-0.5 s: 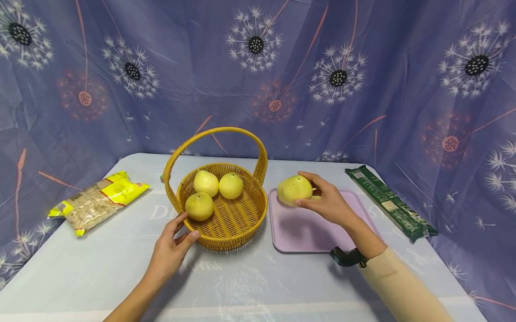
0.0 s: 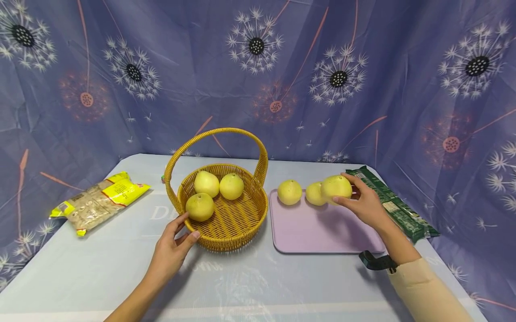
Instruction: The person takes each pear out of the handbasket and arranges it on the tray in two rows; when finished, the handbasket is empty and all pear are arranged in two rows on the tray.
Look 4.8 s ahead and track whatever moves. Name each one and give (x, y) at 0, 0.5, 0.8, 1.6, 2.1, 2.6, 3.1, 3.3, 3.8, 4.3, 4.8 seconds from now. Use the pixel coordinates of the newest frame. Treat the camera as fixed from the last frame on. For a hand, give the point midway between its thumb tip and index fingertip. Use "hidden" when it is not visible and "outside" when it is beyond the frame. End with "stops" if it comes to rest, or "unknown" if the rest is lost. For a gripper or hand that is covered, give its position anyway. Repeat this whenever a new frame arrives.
yellow-green pear: (336, 190) (347, 189) (348, 188) (347, 189) (346, 191) stops
right hand: (340, 186) (352, 185) (352, 183) (351, 184) (350, 187) stops

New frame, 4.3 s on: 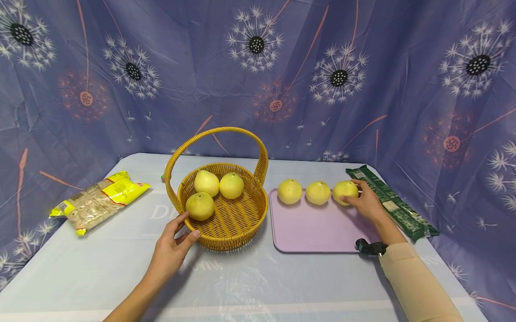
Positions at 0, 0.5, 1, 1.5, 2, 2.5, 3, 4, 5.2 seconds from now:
right hand: (350, 189) (349, 189) (351, 186) (350, 182) (325, 180) (277, 185) (238, 176) (218, 160) (220, 177)

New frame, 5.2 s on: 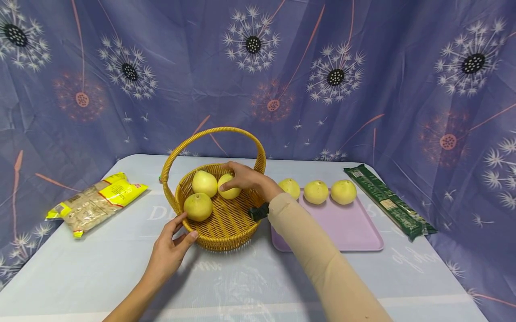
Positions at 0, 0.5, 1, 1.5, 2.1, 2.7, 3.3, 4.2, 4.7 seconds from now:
yellow-green pear: (229, 186) (229, 186) (228, 191) (226, 197) (226, 197) (226, 197) (225, 197) (221, 189) (219, 187)
right hand: (218, 177) (219, 182) (218, 187) (217, 193) (218, 195) (219, 195) (218, 194) (213, 183) (213, 181)

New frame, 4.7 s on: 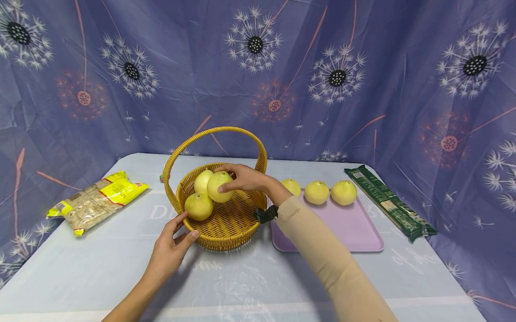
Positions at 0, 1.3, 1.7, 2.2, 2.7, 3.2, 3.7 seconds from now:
yellow-green pear: (221, 187) (225, 186) (234, 188) (261, 196) (290, 206) (295, 215) (294, 219)
right hand: (214, 180) (220, 179) (230, 182) (261, 190) (290, 201) (295, 211) (294, 214)

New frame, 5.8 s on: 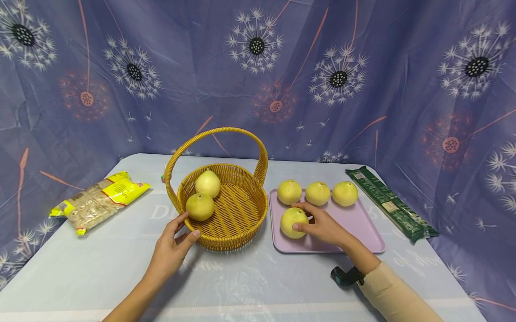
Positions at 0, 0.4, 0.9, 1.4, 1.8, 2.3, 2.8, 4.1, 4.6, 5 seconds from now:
right hand: (294, 217) (295, 214) (296, 207) (272, 200) (232, 187) (200, 177) (196, 180) (190, 204) (191, 208) (193, 210)

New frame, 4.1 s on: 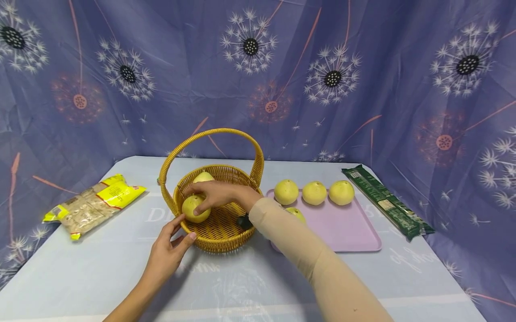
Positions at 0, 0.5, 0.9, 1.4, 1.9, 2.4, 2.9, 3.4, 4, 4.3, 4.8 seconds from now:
yellow-green pear: (196, 208) (196, 209) (197, 210) (198, 211) (197, 211) (197, 212) (196, 205) (198, 200) (203, 195) (207, 194) (224, 192)
right hand: (186, 206) (187, 210) (189, 212) (191, 213) (191, 213) (190, 211) (189, 204) (191, 198) (197, 191) (201, 190) (220, 188)

